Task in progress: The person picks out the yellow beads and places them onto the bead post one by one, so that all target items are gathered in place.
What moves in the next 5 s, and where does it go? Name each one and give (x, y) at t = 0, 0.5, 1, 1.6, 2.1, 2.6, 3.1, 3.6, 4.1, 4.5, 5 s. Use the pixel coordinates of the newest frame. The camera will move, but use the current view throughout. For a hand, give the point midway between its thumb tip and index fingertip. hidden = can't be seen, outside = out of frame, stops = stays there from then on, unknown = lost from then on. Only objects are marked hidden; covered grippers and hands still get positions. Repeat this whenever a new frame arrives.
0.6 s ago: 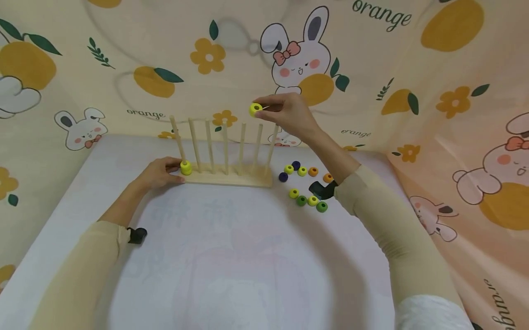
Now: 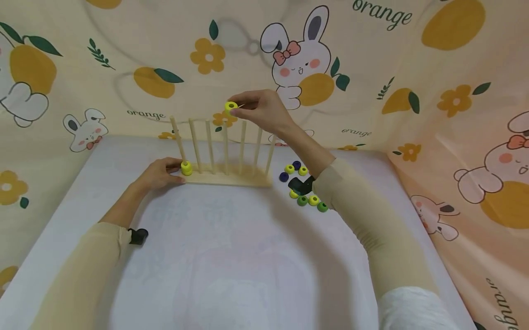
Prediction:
yellow bead: (231, 107) (210, 103) (191, 104) (175, 109) (170, 113) (171, 117) (184, 161) stops
right hand: (235, 108) (214, 103) (195, 104) (180, 110) (176, 113) (176, 118) (178, 117) (180, 109) (188, 112) (209, 112) (245, 116)

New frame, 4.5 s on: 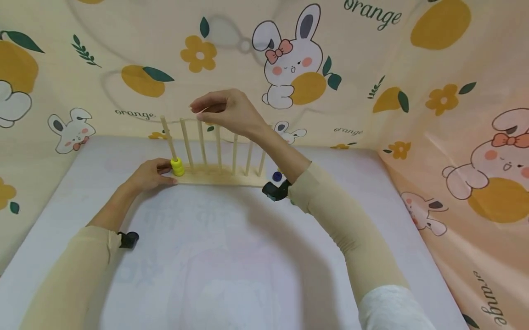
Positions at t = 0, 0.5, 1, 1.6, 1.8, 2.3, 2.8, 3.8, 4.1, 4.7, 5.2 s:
yellow bead: (312, 188) (312, 188) (312, 188) (312, 188) (312, 188) (312, 188) (312, 188) (311, 187) (311, 187) (311, 174) (311, 159)
right hand: (201, 111) (238, 115) (269, 124) (297, 142) (304, 149) (313, 170) (324, 181) (316, 187) (316, 185) (317, 173) (314, 157)

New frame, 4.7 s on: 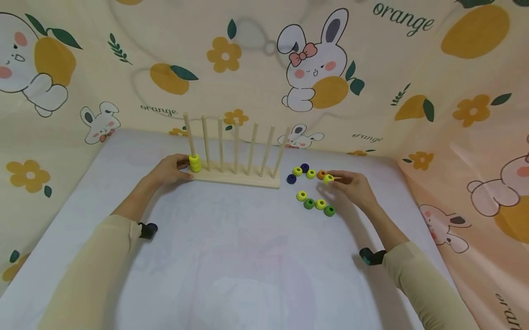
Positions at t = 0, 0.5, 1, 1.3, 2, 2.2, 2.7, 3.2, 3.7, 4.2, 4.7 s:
yellow bead: (328, 179) (329, 163) (326, 144) (323, 136) (307, 121) (302, 117) (284, 110) (264, 106) (242, 104) (223, 102) (206, 105)
right hand: (333, 178) (331, 162) (329, 144) (327, 136) (311, 121) (305, 117) (286, 111) (265, 107) (242, 105) (222, 104) (203, 107)

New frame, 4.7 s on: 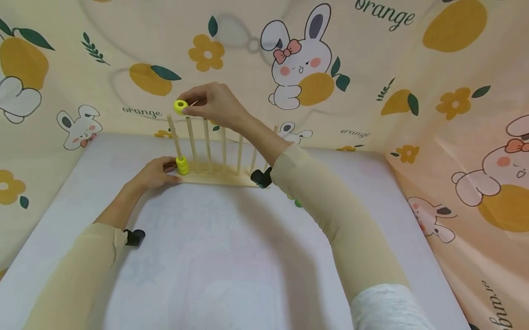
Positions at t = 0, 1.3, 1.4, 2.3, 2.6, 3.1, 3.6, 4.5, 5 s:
yellow bead: (180, 106) (166, 116) (178, 155) stops
right hand: (186, 108) (174, 116) (175, 116) (190, 102) (213, 96) (247, 95) (276, 106) (301, 132) (306, 148)

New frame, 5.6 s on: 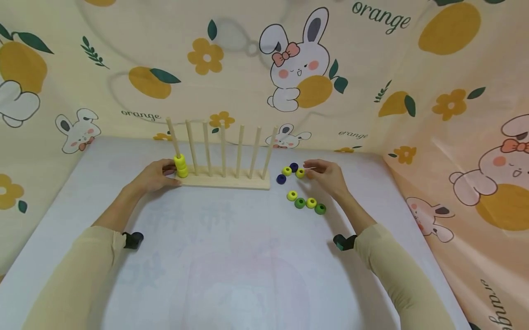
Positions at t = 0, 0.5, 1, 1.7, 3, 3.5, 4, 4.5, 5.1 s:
yellow bead: (300, 172) (300, 172) (301, 172) (300, 173) (306, 143) (303, 134) (291, 122) (272, 114) (243, 112)
right hand: (310, 168) (312, 176) (309, 173) (305, 173) (311, 144) (307, 134) (295, 122) (276, 114) (249, 111)

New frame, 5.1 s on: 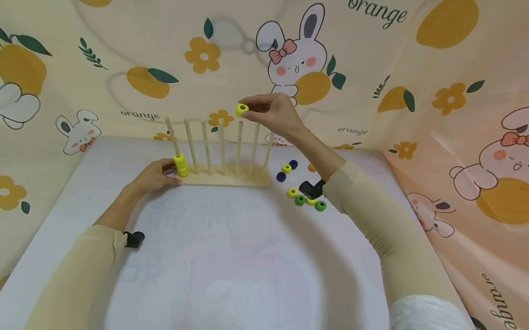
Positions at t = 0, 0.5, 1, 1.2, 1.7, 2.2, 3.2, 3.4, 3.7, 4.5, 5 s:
yellow bead: (241, 110) (222, 108) (199, 109) (190, 107) (171, 110) (165, 115) (177, 153) stops
right hand: (246, 110) (226, 109) (204, 109) (196, 108) (178, 111) (170, 115) (175, 111) (177, 106) (190, 104) (237, 118) (272, 134)

